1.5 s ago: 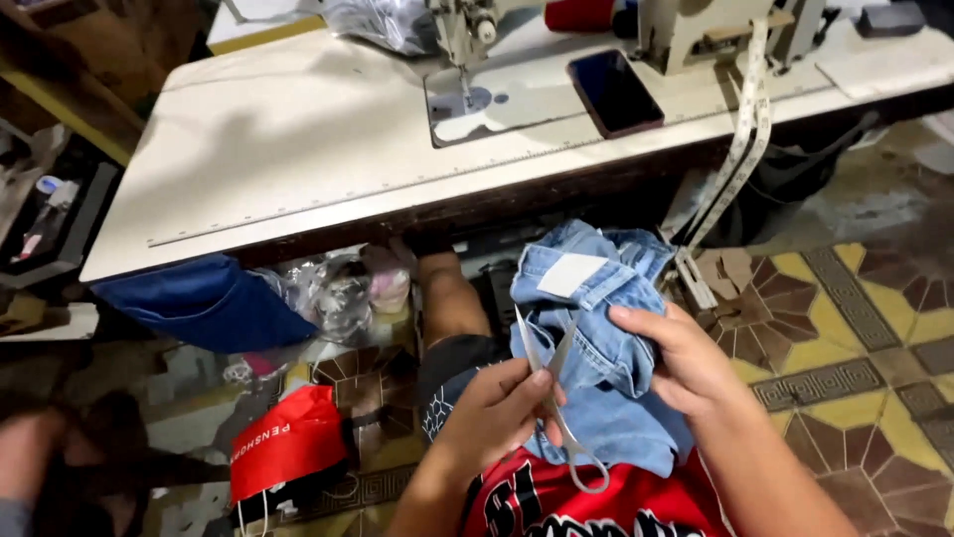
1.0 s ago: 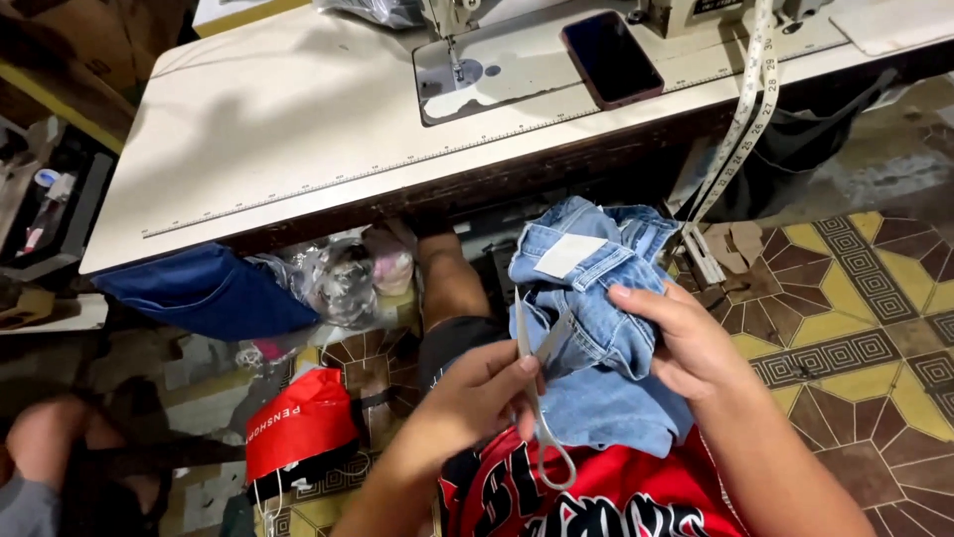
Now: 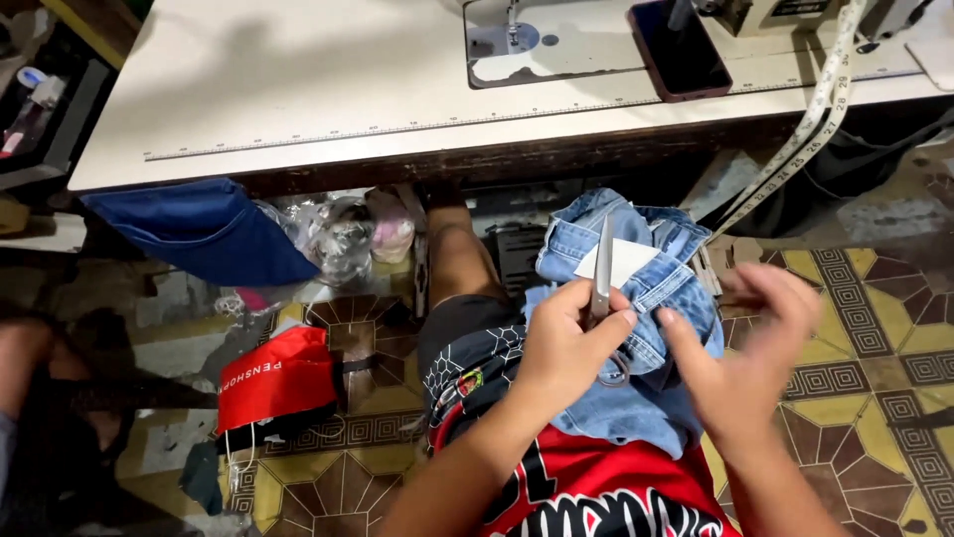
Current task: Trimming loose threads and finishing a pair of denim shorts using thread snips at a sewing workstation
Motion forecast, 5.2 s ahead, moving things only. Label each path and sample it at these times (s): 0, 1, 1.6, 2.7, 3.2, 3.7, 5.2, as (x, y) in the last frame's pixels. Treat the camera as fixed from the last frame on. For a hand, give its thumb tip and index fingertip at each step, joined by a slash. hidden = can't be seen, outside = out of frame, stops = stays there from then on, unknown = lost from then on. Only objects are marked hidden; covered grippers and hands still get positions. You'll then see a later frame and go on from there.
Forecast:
silver metal scissors: (601, 291) (601, 294) (621, 315) hidden (566, 318) (550, 300) (579, 353)
light blue denim shorts: (626, 310) (626, 309) (623, 323) (654, 321) (627, 315) (631, 302) (683, 321)
left hand: (629, 315)/(627, 310) (626, 325)/(624, 327) (616, 359)/(608, 364) unknown
right hand: (662, 316)/(715, 275) (649, 320)/(650, 323) (642, 356)/(652, 370) (652, 340)/(645, 330) (651, 311)/(651, 293) (630, 331)/(637, 315) (667, 374)/(677, 377)

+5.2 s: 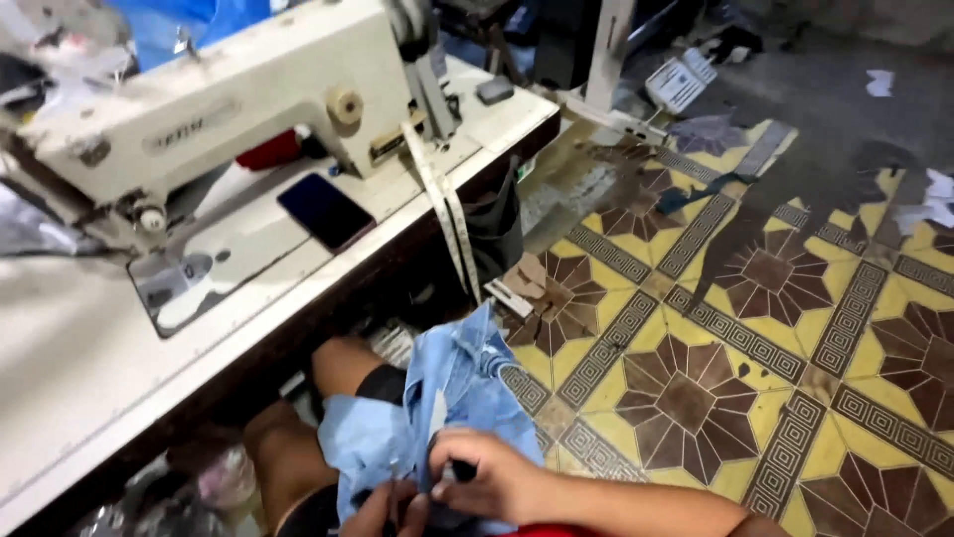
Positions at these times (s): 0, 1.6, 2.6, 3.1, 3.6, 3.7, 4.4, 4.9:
silver metal scissors: (394, 500) (393, 476) hidden hidden hidden hidden outside outside
light blue denim shorts: (440, 418) (409, 429) (372, 447) (389, 431) (369, 413) (381, 465) (342, 486) (344, 481)
right hand: (430, 488)/(441, 482) (426, 491)/(444, 491) outside (353, 535)/(358, 533) (373, 480)/(381, 481) (377, 479)/(388, 480) (365, 505)/(366, 508) (366, 515)/(361, 515)

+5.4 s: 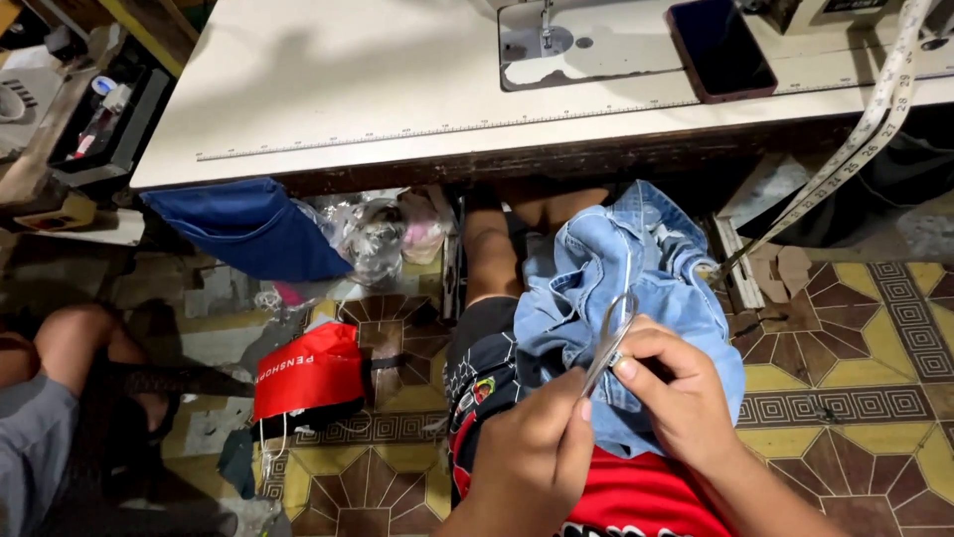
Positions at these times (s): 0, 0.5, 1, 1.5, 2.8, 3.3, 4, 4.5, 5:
silver metal scissors: (604, 355) (607, 331) (564, 322) (590, 304) (614, 330) (610, 331) (617, 339) (616, 332) (613, 326)
left hand: (584, 407)/(587, 372) (583, 393)/(586, 360) (574, 370)/(572, 353) (604, 359)/(588, 334) (592, 397)/(593, 368) (592, 391)/(596, 361) (587, 397)/(593, 376) (596, 383)/(596, 379) (589, 376)/(581, 387)

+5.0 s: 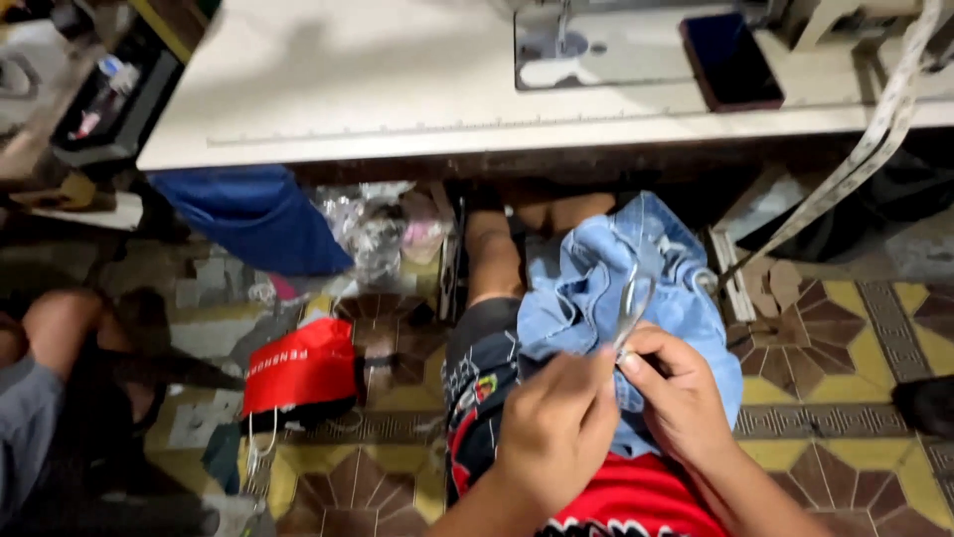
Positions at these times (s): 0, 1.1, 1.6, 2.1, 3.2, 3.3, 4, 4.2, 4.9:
silver metal scissors: (628, 321) (589, 304) (605, 320) (606, 321) (625, 317) (627, 318) (616, 309) (609, 315) (601, 316)
left hand: (602, 368)/(594, 379) (606, 359)/(579, 302) (615, 365)/(597, 325) (594, 373)/(585, 320) (610, 380)/(606, 374) (613, 376)/(609, 367) (602, 372)/(600, 359) (598, 366)/(598, 343) (582, 370)/(583, 348)
right hand: (624, 355)/(615, 359) (635, 358)/(626, 357) (630, 364)/(631, 370) (644, 355)/(636, 354) (627, 359)/(618, 359) (625, 360)/(616, 364) (619, 355)/(614, 361) (614, 348)/(610, 354) (628, 354)/(618, 353)

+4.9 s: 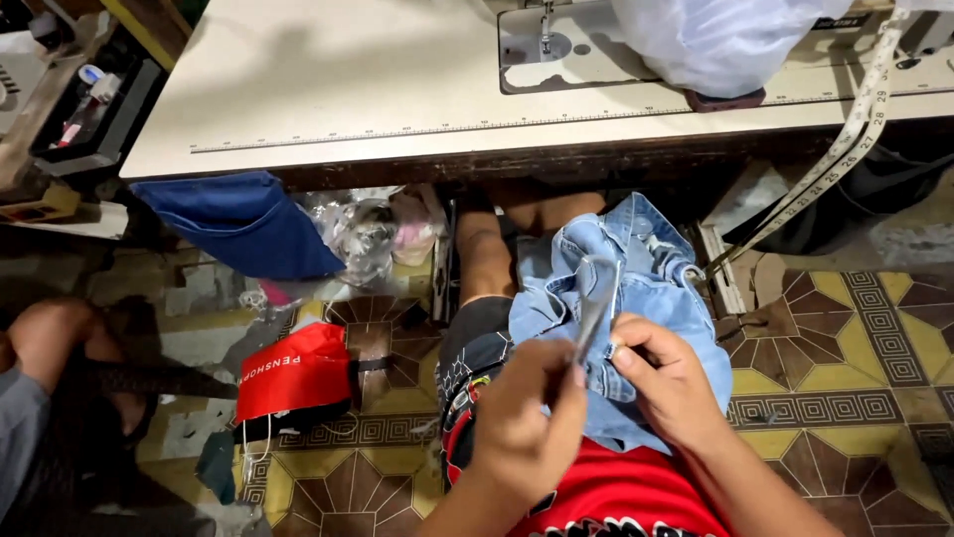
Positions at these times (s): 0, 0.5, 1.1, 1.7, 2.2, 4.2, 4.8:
silver metal scissors: (589, 318) (606, 334) (580, 316) (603, 303) (590, 291) (546, 298) (549, 298)
light blue denim shorts: (620, 313) (621, 315) (642, 317) (639, 318) (614, 318) (616, 341) (616, 341)
filled white plastic bag: (718, 39) (718, 39) (718, 39) (718, 39) (718, 39) outside (748, 7)
left hand: (571, 372)/(571, 350) (589, 390)/(590, 371) (570, 361)/(575, 335) (606, 358)/(604, 362) (599, 361)/(598, 366) (565, 352)/(569, 348) (574, 351)/(578, 342)
right hand: (617, 354)/(607, 353) (617, 350)/(609, 356) (629, 351)/(624, 348) (631, 359)/(625, 360) (636, 351)/(622, 356) (926, 107)/outside (751, 82)/(747, 75)

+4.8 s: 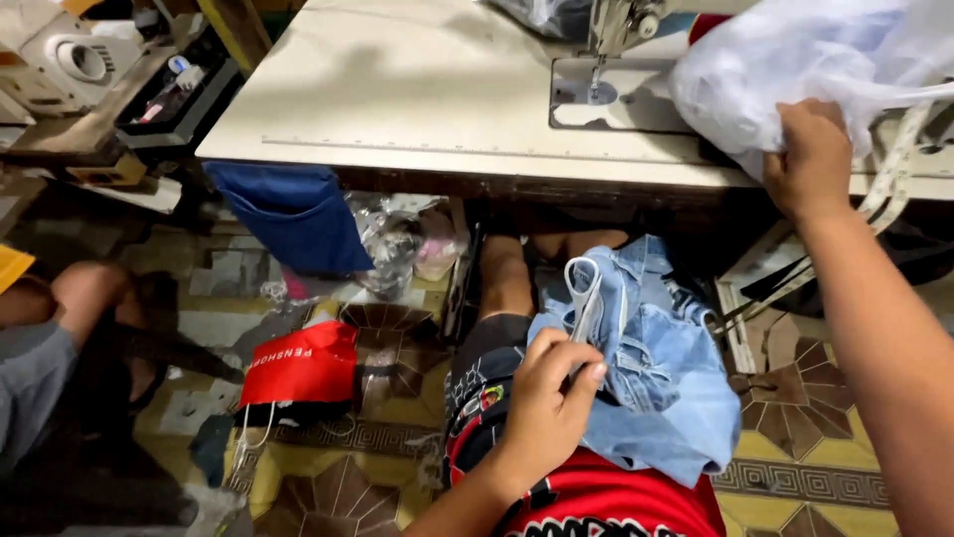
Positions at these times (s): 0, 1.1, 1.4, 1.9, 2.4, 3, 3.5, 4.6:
silver metal scissors: (581, 310) (603, 315) (607, 323) (611, 333) (609, 354) (624, 378) (626, 379) (629, 357)
light blue denim shorts: (638, 358) (628, 339) (631, 338) (633, 338) (641, 339) stops
filled white plastic bag: (790, 78) (774, 134) stops
left hand: (599, 362)/(603, 355) (599, 366)/(599, 360) (599, 376)/(599, 368) (593, 373)/(605, 380) (590, 403)/(591, 352) (602, 424)/(604, 378) (601, 426)/(608, 382) (614, 400)/(618, 359)
right hand: (785, 145)/(782, 138) (624, 385)/(627, 365) (629, 387)/(633, 379) (630, 391)/(630, 393) (634, 392)/(629, 387) (638, 387)/(630, 381) (640, 389)/(636, 381) (646, 415)/(649, 419)

